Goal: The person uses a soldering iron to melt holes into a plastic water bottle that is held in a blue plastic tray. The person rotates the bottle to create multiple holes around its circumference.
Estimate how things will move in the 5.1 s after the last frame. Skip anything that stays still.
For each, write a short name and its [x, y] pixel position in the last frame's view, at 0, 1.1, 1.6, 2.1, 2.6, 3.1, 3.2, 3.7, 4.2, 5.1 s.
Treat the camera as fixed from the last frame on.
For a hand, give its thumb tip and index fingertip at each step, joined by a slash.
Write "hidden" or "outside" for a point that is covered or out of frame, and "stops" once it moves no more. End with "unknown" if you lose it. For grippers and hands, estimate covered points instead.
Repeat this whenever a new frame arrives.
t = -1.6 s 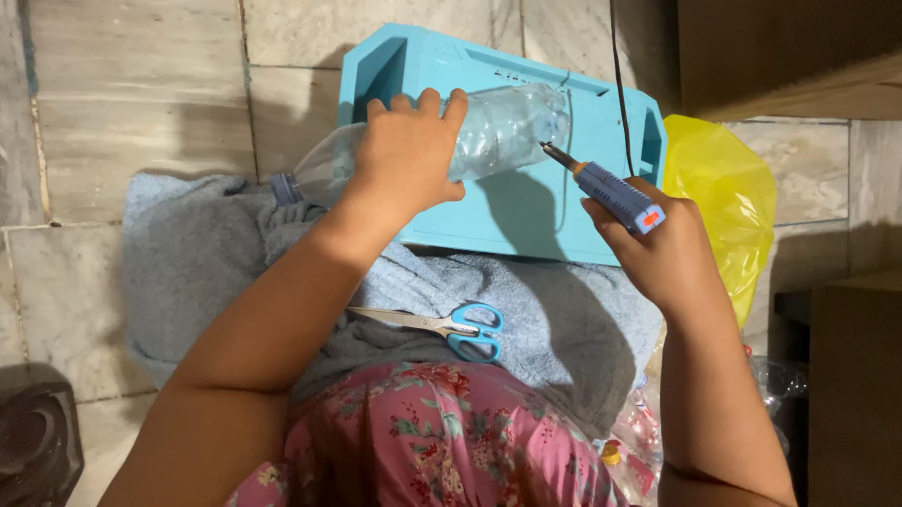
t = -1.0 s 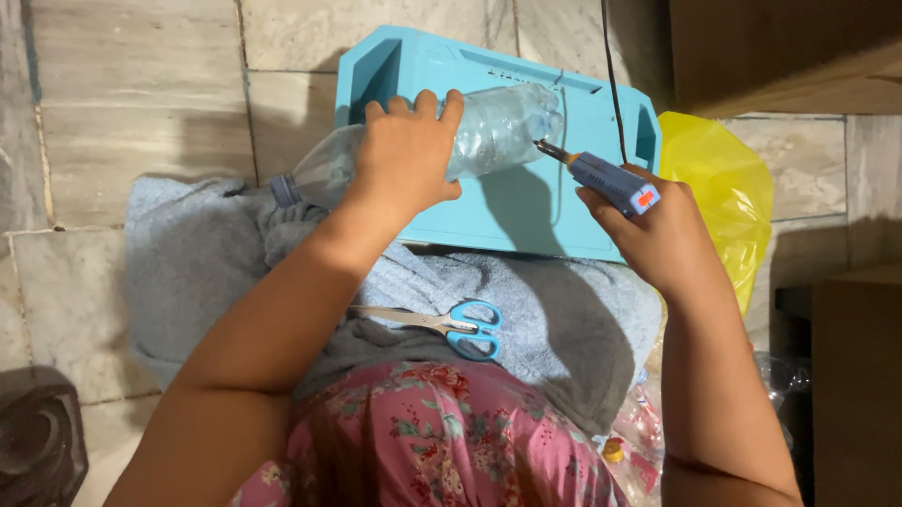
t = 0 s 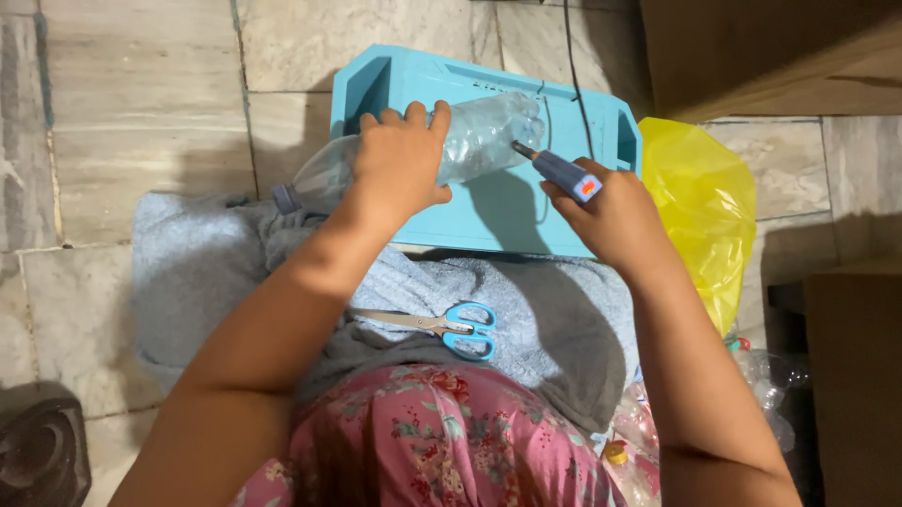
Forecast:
clear plastic water bottle: [420, 151] [416, 149] [420, 154] [424, 153] [423, 155] [424, 153] [423, 152] [439, 148] [428, 151] [427, 152]
blue soldering iron: [560, 172] [554, 220] [543, 218] [537, 217] [538, 219] [545, 217] [547, 216] [680, 218] [586, 230] [553, 222]
left hand: [441, 196]/[438, 106] [440, 191]/[420, 115] [443, 190]/[424, 109] [440, 189]/[428, 108] [441, 191]/[429, 109] [442, 191]/[429, 107] [443, 192]/[430, 106] [456, 200]/[416, 88] [439, 196]/[427, 114] [447, 191]/[425, 115]
right hand: [549, 194]/[564, 182] [541, 238]/[551, 228] [527, 234]/[540, 233] [524, 235]/[535, 230] [523, 236]/[534, 228] [530, 233]/[542, 227] [530, 232]/[543, 230] [649, 234]/[657, 213] [567, 245]/[574, 244] [535, 238]/[547, 243]

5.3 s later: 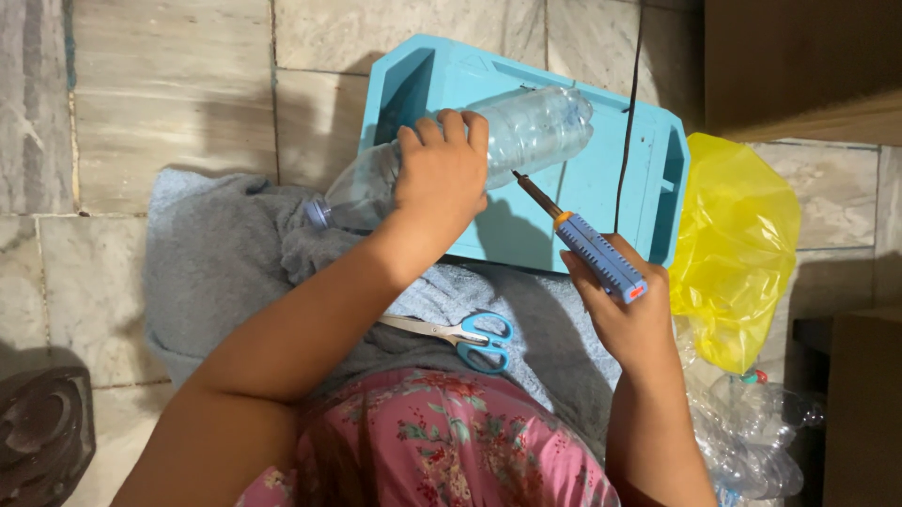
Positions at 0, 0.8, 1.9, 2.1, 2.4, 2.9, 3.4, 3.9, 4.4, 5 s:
blue soldering iron: [588, 244] [585, 241] [584, 230] [582, 228] [579, 227] [578, 222] [564, 213] [643, 225] [626, 223] [616, 208]
right hand: [568, 262]/[582, 262] [567, 258]/[581, 255] [567, 248]/[577, 245] [564, 246]/[576, 240] [564, 245]/[574, 242] [563, 243]/[576, 243] [554, 236]/[566, 225] [624, 243]/[626, 231] [606, 237]/[612, 241] [598, 226]/[603, 217]

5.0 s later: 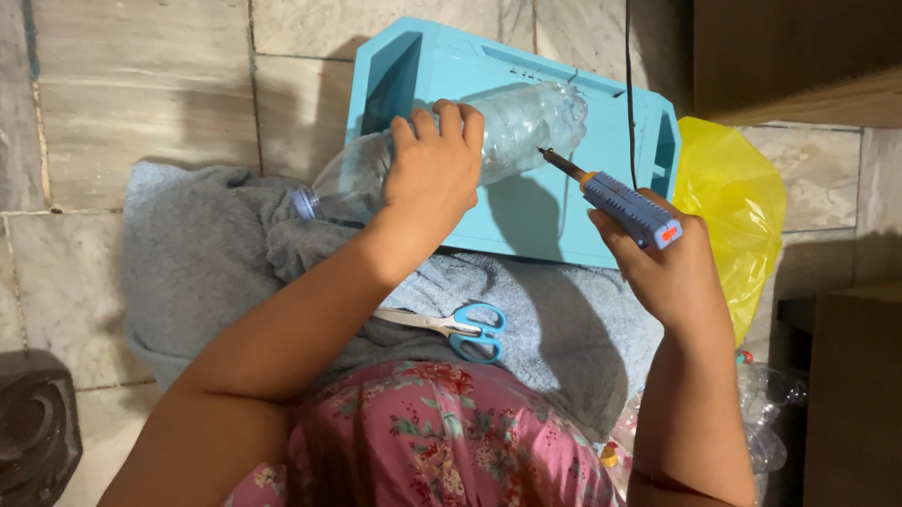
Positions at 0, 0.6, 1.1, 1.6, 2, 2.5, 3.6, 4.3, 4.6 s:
blue soldering iron: [616, 201] [608, 193] [604, 191] [599, 191] [594, 193] [705, 207] [661, 195] [651, 184] [635, 183]
left hand: [456, 180]/[456, 105] [455, 180]/[454, 107] [453, 176]/[454, 106] [459, 183]/[455, 105] [467, 188]/[455, 103] [477, 187]/[451, 94] [468, 191]/[454, 103] stops
right hand: [597, 221]/[602, 211] [596, 218]/[599, 200] [588, 214]/[588, 188] [585, 215]/[590, 197] [583, 217]/[595, 206] [681, 227]/[685, 201] [641, 210]/[642, 197] [636, 202]/[642, 193] [621, 201]/[634, 198]

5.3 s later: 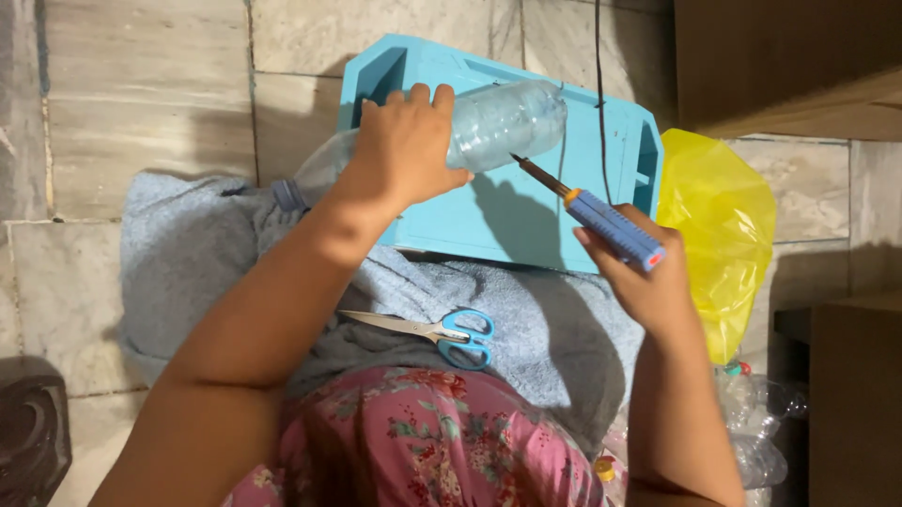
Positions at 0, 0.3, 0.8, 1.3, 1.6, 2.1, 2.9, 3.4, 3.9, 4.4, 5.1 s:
blue soldering iron: [598, 218] [582, 208] [579, 213] [571, 202] [571, 183] [544, 178] [530, 182] [617, 177] [640, 193] [629, 192] [600, 164]
right hand: [581, 236]/[592, 232] [563, 222]/[574, 227] [560, 228]/[575, 237] [554, 221]/[562, 213] [555, 206]/[563, 195] [540, 206]/[551, 187] [554, 204]/[557, 177] [601, 200]/[599, 180] [624, 204]/[620, 192] [608, 206]/[610, 194] [604, 193]/[606, 163]

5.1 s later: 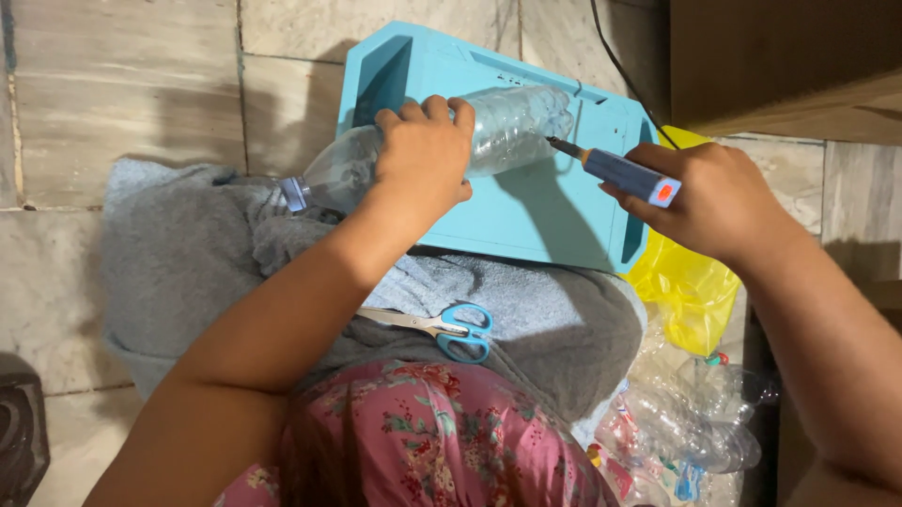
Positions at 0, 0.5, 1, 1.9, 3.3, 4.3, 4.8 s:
blue soldering iron: [616, 170] [598, 190] [610, 159] [670, 185] [581, 217] [556, 208] [538, 211]
right hand: [620, 200]/[622, 170] [639, 203]/[622, 173] [612, 189]/[618, 164] [674, 223]/[666, 186] [566, 235]/[576, 228] [563, 233]/[560, 201] [573, 235]/[565, 199]

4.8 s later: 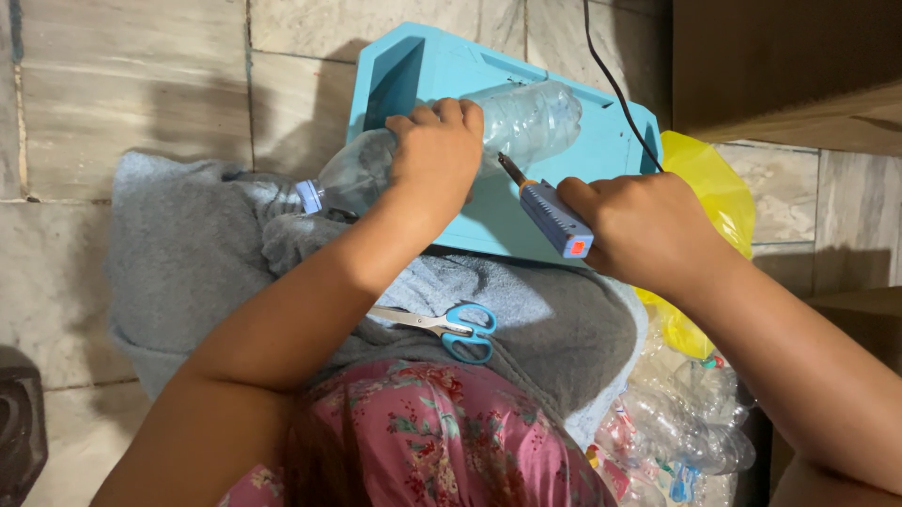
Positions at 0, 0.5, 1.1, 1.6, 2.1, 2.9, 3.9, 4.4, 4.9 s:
blue soldering iron: [547, 211] [551, 204] [633, 219] [619, 223] [619, 206] [596, 207] [633, 181] [685, 186] [677, 186]
right hand: [582, 236]/[574, 200] [556, 231]/[561, 198] [611, 232]/[618, 223] [597, 233]/[606, 240] [601, 226]/[611, 220] [611, 227]/[607, 194] [633, 212]/[623, 183] [666, 202]/[665, 182] [656, 203]/[653, 181]

